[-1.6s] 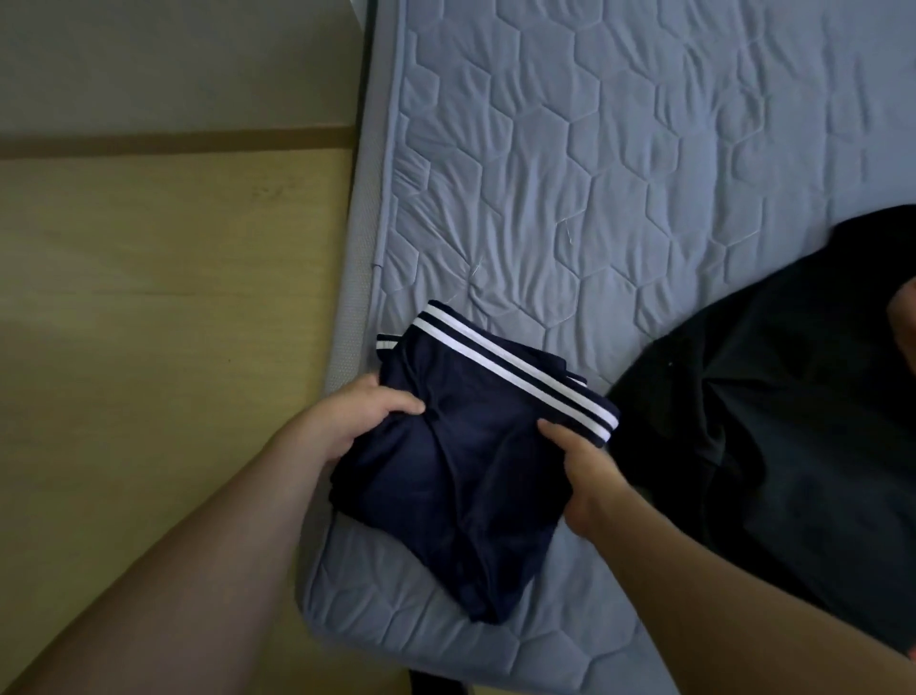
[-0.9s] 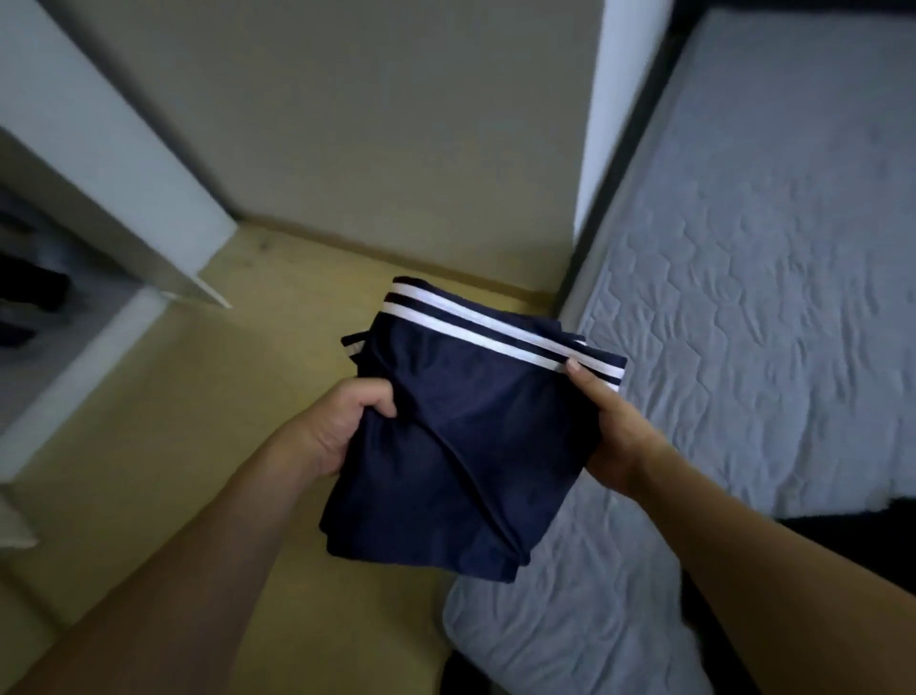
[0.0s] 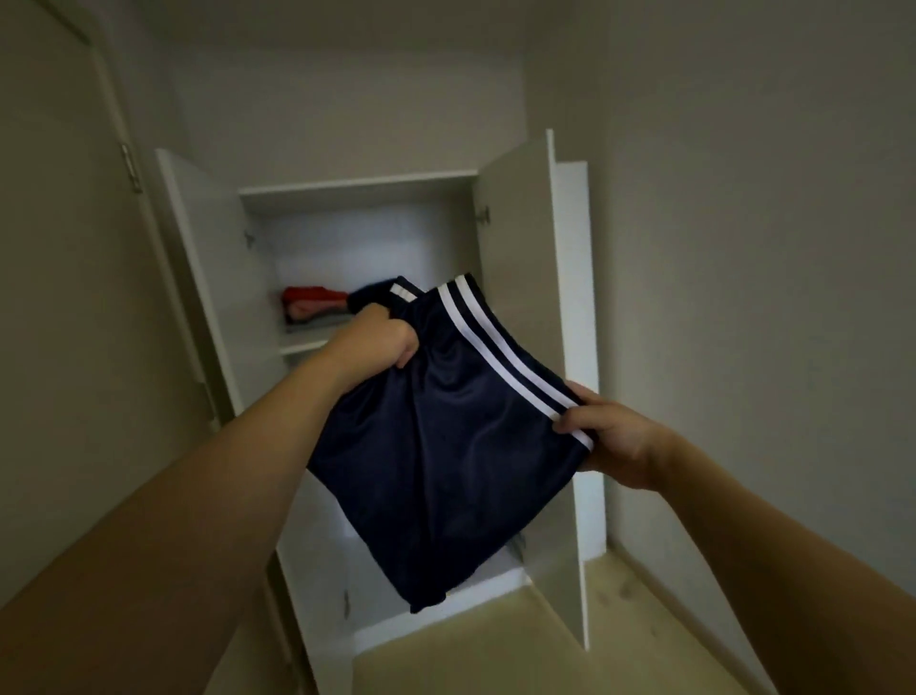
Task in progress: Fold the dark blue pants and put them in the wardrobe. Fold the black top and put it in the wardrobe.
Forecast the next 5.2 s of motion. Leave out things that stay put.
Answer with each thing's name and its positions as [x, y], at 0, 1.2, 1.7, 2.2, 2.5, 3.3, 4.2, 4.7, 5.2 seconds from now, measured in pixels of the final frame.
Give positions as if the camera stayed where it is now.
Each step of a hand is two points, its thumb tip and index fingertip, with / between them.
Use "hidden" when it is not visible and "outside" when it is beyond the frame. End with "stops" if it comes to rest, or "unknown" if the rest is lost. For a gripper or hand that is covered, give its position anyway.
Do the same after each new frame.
dark blue pants with white-striped waistband: [437, 437] [344, 298] [332, 332] [318, 339] [318, 335] [313, 326] hidden hidden hidden
left hand: [401, 365]/[393, 351] [328, 261]/[326, 269] [336, 317]/[330, 312] [313, 325]/[304, 324] [319, 321]/[310, 321] [356, 313]/[347, 309] [528, 344]/[530, 329] [707, 420]/[721, 395] outside
right hand: [556, 427]/[529, 385] [362, 285]/[365, 296] [348, 319]/[357, 304] [340, 322]/[342, 328] [344, 319]/[346, 328] [380, 311]/[384, 301] [567, 354]/[585, 339] [774, 475]/[815, 456] outside

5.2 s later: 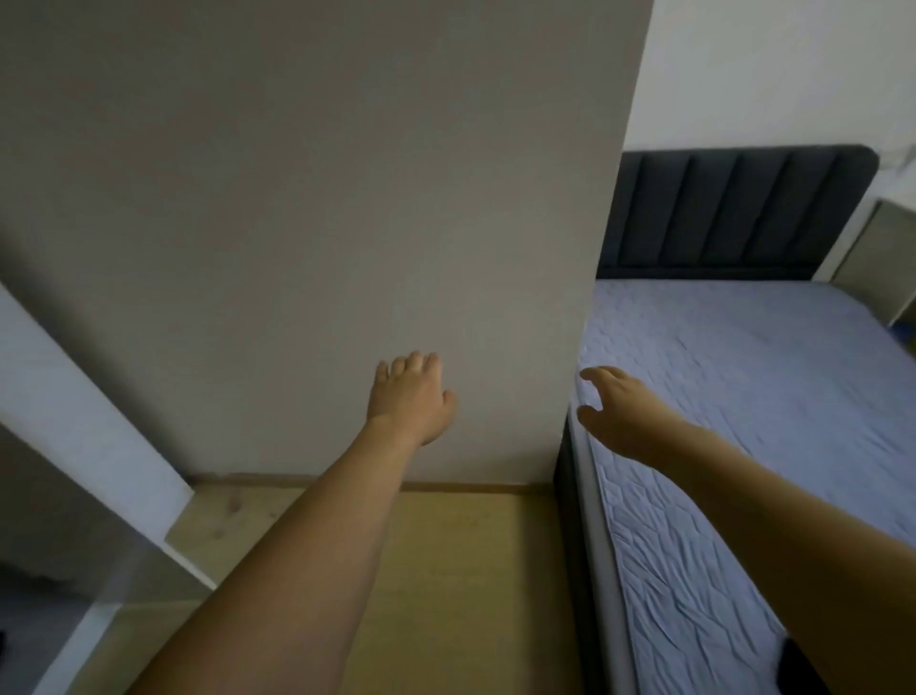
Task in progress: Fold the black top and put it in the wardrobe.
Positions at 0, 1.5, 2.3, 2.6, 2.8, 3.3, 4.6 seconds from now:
black top with teddy bear print: [796, 671] outside [791, 634] [772, 611] [765, 613] [779, 609] [820, 592]
left hand: [447, 387]/[432, 354] outside/[802, 668] [724, 633]/[709, 630] [752, 664]/[709, 650] [848, 687]/[794, 660] [786, 611]/[785, 607] [821, 631]/[760, 619]
right hand: [575, 404]/[582, 363] outside [850, 627]/[851, 638] [820, 563]/[805, 558] [883, 641]/[841, 609] [870, 607]/[857, 612] [748, 501]/[764, 507]

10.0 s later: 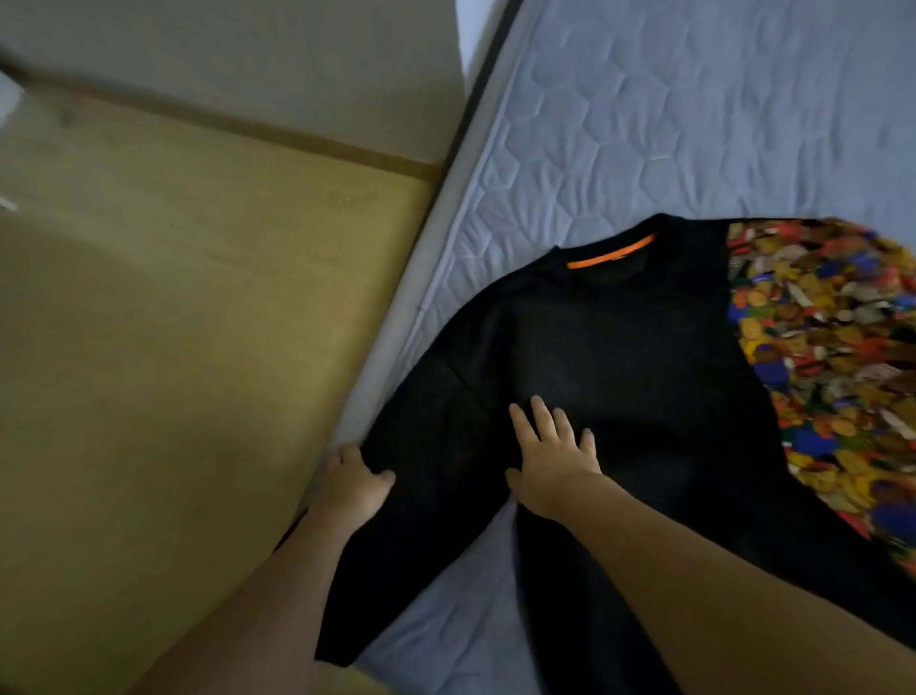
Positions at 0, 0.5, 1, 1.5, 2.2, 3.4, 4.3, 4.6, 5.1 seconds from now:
black top with teddy bear print: [666, 416] [548, 421] [467, 468] [549, 434] [666, 438] [667, 419] [665, 405] [661, 413] [646, 407]
left hand: [388, 468]/[350, 443] [264, 562]/[258, 568] [160, 532]/[171, 537] [170, 464]/[210, 452] [569, 355]/[553, 329] [603, 383]/[577, 353] [587, 354]/[579, 331] [594, 365]/[571, 339] [549, 327]/[535, 329]
right hand: [507, 462]/[516, 399] [346, 553]/[354, 484] [307, 609]/[292, 525] [407, 499]/[407, 495] [666, 364]/[663, 355] [685, 307]/[689, 296] [694, 296]/[691, 262] [646, 317]/[621, 284] [625, 306]/[623, 301]

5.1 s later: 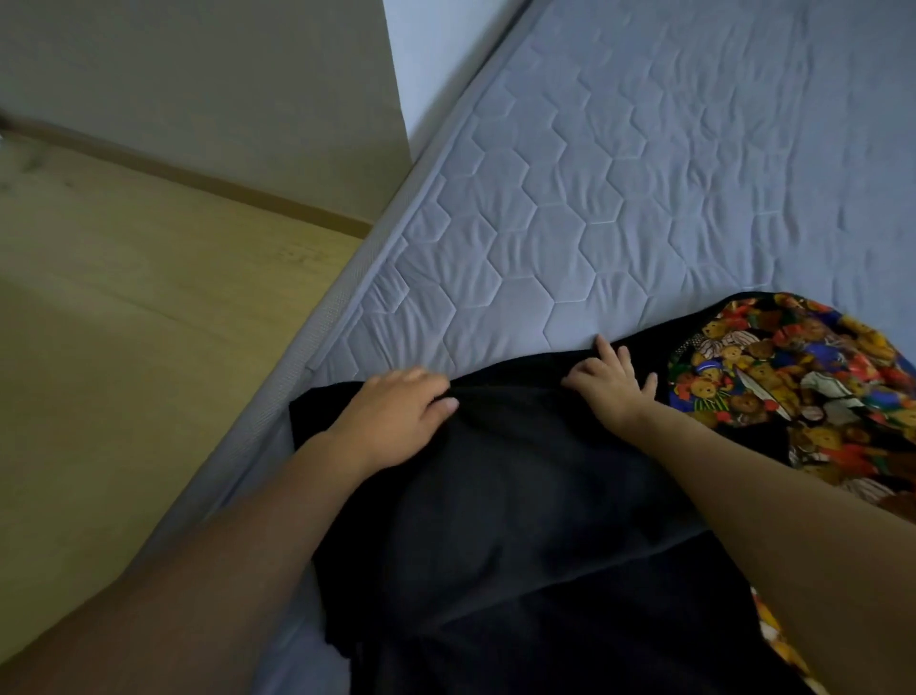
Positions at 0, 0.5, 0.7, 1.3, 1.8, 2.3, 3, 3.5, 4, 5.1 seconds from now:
black top with teddy bear print: [580, 516] [595, 518] [587, 514] [648, 575] [732, 556] [752, 498] [813, 503] [735, 526] [688, 645] [591, 573]
left hand: [453, 399]/[440, 402] [441, 411]/[407, 433] [425, 400]/[361, 426] [672, 454]/[659, 395] [821, 543]/[848, 453] [780, 531]/[856, 439] [769, 538]/[842, 437] [818, 544]/[857, 443] [481, 304]/[531, 366] [467, 404]/[425, 383]
right hand: [558, 381]/[559, 375] [593, 433]/[591, 427] [615, 387]/[632, 379] outside outside outside outside outside [624, 512]/[613, 422] [757, 326]/[765, 348]

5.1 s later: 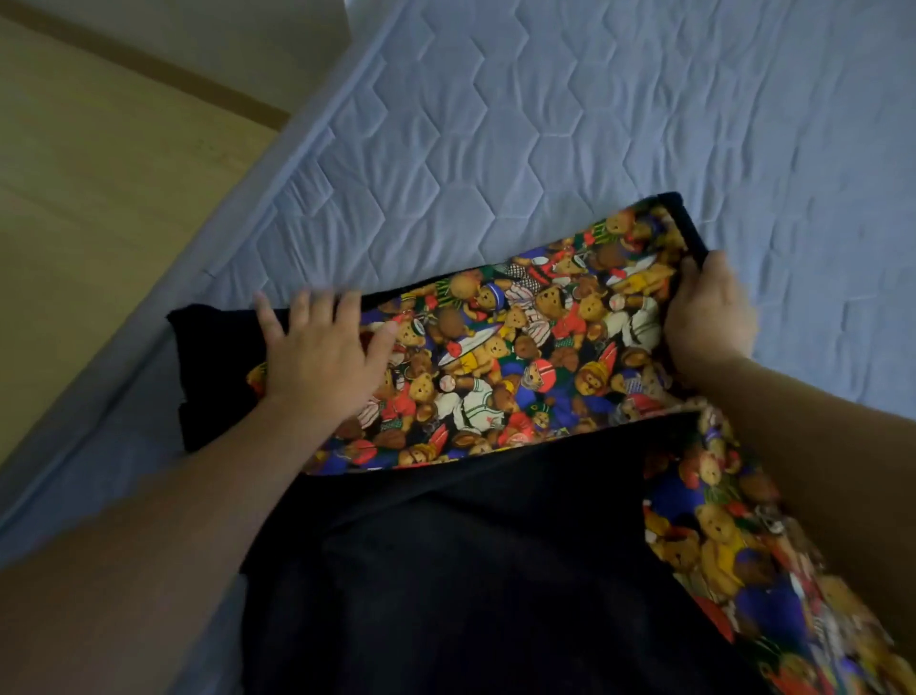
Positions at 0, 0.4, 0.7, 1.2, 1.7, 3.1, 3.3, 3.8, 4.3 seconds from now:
black top with teddy bear print: [501, 494] [466, 429] [466, 429] [493, 475] [568, 578] [435, 390] [431, 386] [419, 381] [441, 365]
left hand: [388, 322]/[346, 299] [361, 309]/[314, 259] [377, 392]/[335, 338] [417, 429]/[377, 361] outside [183, 350]/[163, 379] [129, 318]/[127, 342] [149, 289]/[137, 334] [426, 331]/[376, 258]
right hand: [694, 259]/[699, 283] [583, 224]/[621, 185] [569, 312]/[587, 266] [636, 400]/[671, 346] [898, 664]/outside [507, 249]/[548, 194] [472, 239]/[513, 182] [600, 176]/[630, 178] [457, 272]/[458, 213]

